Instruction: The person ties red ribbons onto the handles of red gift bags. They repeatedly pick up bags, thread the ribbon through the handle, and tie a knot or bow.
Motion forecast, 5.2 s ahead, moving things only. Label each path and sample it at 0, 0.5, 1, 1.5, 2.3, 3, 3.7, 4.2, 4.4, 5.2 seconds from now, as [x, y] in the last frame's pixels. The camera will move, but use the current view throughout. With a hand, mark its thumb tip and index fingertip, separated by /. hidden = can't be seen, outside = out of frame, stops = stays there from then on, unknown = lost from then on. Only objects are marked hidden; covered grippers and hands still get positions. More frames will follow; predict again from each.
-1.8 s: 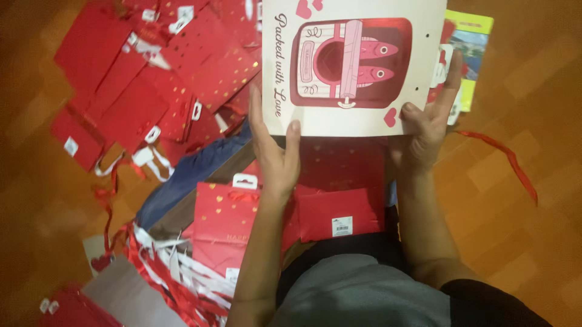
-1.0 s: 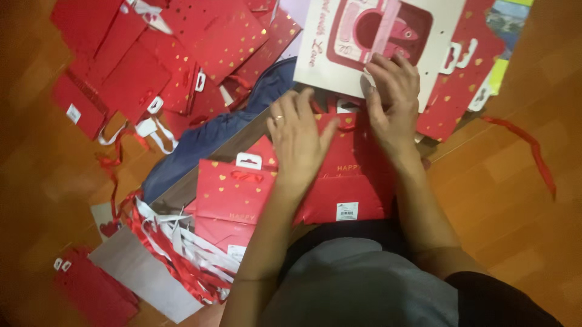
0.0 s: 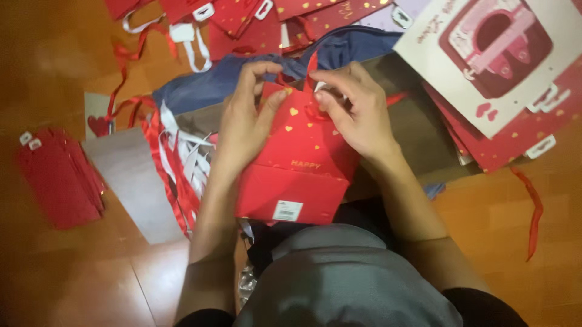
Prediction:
red gift bag with gold hearts: [298, 156] [294, 157] [298, 154] [299, 105] [292, 90] [281, 82] [298, 93] [296, 96] stops
red satin ribbon: [314, 109] [289, 116] [304, 120] [304, 65] [269, 1] [224, 15] [269, 44] [277, 58] [276, 60] [277, 64]
left hand: [283, 93]/[272, 71] [267, 137]/[237, 96] [282, 135]/[248, 81] [297, 45]/[288, 20] [278, 9]/[273, 3] outside [260, 21]/outside [283, 25]/[280, 11] [283, 26]/[278, 19] [283, 38]/[279, 25]
right hand: [320, 94]/[316, 72] [339, 107]/[346, 92] [324, 136]/[336, 116] [322, 65]/[327, 58] [302, 31]/outside [303, 17]/outside [313, 34]/[299, 18] [308, 22]/[305, 12] [310, 25]/[310, 18] [305, 27]/[307, 22]

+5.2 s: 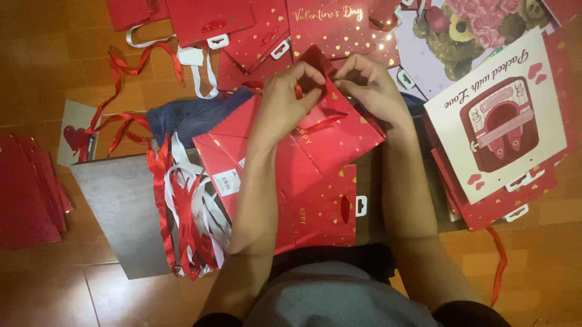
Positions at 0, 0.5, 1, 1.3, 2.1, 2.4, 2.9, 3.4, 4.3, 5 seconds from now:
red gift bag with gold hearts: [307, 138] [308, 137] [306, 138] [309, 130] [300, 106] [300, 106] [287, 102] stops
red satin ribbon: [318, 118] [319, 115] [319, 120] [338, 128] [348, 106] [347, 101] [323, 105] [326, 102] [328, 102] [317, 114]
left hand: [319, 93]/[318, 82] [323, 94]/[318, 74] [319, 82]/[319, 75] [336, 92]/[331, 83] [353, 116]/[341, 91] [343, 105]/[336, 100] [326, 97]/[312, 95] [331, 100]/[318, 98] [337, 104]/[325, 92] [339, 97]/[327, 90]
right hand: [337, 85]/[340, 81] [335, 86]/[332, 80] [337, 76]/[331, 73] [341, 82]/[345, 85] [348, 66]/[345, 69] [350, 63]/[345, 67] [350, 97]/[339, 85] [349, 97]/[347, 91] [348, 92]/[349, 83] [350, 87]/[358, 83]

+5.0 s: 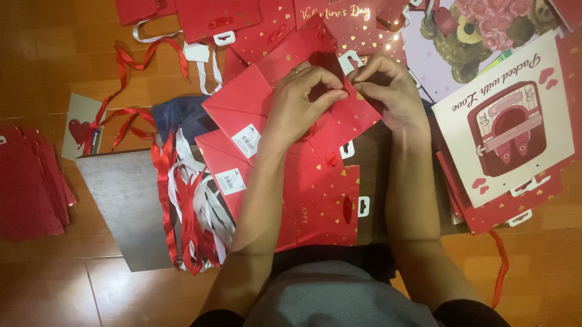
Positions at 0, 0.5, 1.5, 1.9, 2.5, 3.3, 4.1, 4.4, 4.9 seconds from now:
red gift bag with gold hearts: [291, 102] [290, 102] [295, 101] [319, 64] [294, 136] [297, 131] [283, 150] stops
red satin ribbon: [323, 114] [318, 114] [304, 113] [325, 154] [384, 148] [399, 198] [320, 125] [323, 145] [321, 139]
left hand: [346, 96]/[334, 89] [342, 91]/[332, 86] [317, 76]/[314, 70] [326, 97]/[325, 92] [341, 133]/[333, 124] [344, 141]/[342, 143] [334, 138]/[323, 108] [345, 138]/[342, 125] [332, 129]/[326, 128]
right hand: [357, 86]/[365, 82] [353, 83]/[360, 81] [355, 83]/[347, 69] [383, 92]/[381, 71] [355, 153]/[356, 141] [341, 168]/[350, 125] [348, 152]/[359, 115] [361, 139]/[353, 125] [346, 133]/[344, 124]

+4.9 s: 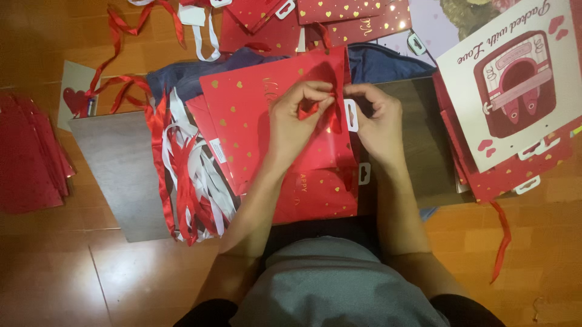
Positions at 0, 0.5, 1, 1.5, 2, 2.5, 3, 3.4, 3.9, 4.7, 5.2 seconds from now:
red satin ribbon: [318, 109] [314, 110] [330, 137] [284, 131] [314, 116] [317, 114] [338, 153] [326, 154] [325, 150] [282, 162] [221, 178]
left hand: [330, 98]/[323, 96] [319, 95]/[316, 86] [337, 134]/[335, 123] [288, 94]/[282, 101] [323, 107]/[322, 102] [329, 112]/[313, 82] [298, 104]/[293, 58] [308, 102]/[292, 57] [313, 100]/[297, 52] [279, 91]/[292, 84] [177, 122]/[186, 106]
right hand: [345, 102]/[343, 92] [363, 89]/[348, 88] [349, 95]/[348, 84] [341, 95]/[346, 80] [350, 105]/[349, 86] [348, 118]/[347, 112] [398, 165]/[392, 169] [327, 123]/[325, 118] [331, 125]/[320, 127] [291, 156]/[285, 153] [214, 211]/[213, 207]

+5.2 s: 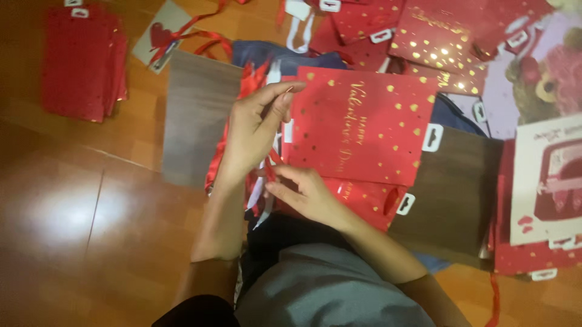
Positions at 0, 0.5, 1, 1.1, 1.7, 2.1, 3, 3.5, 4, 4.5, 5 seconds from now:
red gift bag with gold hearts: [359, 127] [359, 127] [349, 123] [351, 125] [348, 124] [435, 99] [563, 167] stops
red gift bag with gold hearts: [284, 101] [284, 101] [284, 101] [284, 101] [284, 101] [284, 101] [336, 125] [331, 129] [358, 119] [370, 99] [365, 99]
red gift bag with gold hearts: [356, 200] [356, 200] [356, 200] [356, 200] [356, 200] [356, 200] [356, 200] [381, 217] [341, 174] [354, 157] [381, 148]
red satin ribbon: [271, 159] [252, 143] stops
red satin ribbon: hidden hidden hidden hidden hidden hidden [403, 123] [400, 131] [413, 145] [423, 129] [417, 128]
left hand: [290, 92]/[299, 82] [259, 61]/[255, 42] [323, 107]/[322, 76] [344, 114]/[343, 82] [408, 169]/[416, 127] [448, 191]/[470, 164] [413, 192]/[432, 142] [358, 235]/[398, 189] [367, 210]/[406, 167] [408, 164]/[411, 124] [422, 127]/[412, 123]
right hand: [269, 185]/[266, 181] [244, 221]/[237, 201] [353, 150]/[353, 134] [398, 142]/[404, 126] [427, 149]/[437, 143] [527, 184]/[524, 189] [445, 154]/[452, 143] [409, 129]/[417, 119] [428, 148]/[435, 140] [441, 132]/[447, 122] [417, 137]/[446, 114]

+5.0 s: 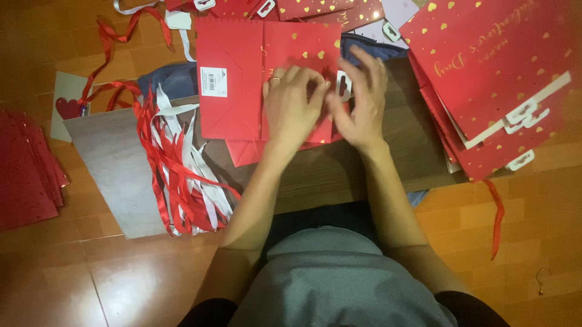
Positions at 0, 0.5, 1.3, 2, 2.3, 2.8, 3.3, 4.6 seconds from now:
red gift bag with gold hearts: [270, 80] [264, 80] [256, 81] [262, 89] stops
red satin ribbon: [323, 86] [316, 93] [311, 99] [306, 109] [301, 105] [292, 85] [296, 93] [313, 104]
left hand: [328, 83]/[318, 83] [321, 80]/[322, 72] [315, 67]/[311, 49] [278, 43]/[280, 47] [287, 42]/[287, 38] [305, 64]/[299, 50] [305, 66]/[297, 65] [316, 95]/[309, 67]
right hand: [329, 95]/[342, 61] [312, 105]/[320, 59] [317, 106]/[329, 48] [344, 50]/[338, 39] [320, 63]/[323, 52] [319, 68]/[322, 58] [329, 61]/[321, 53] [340, 55]/[338, 49]

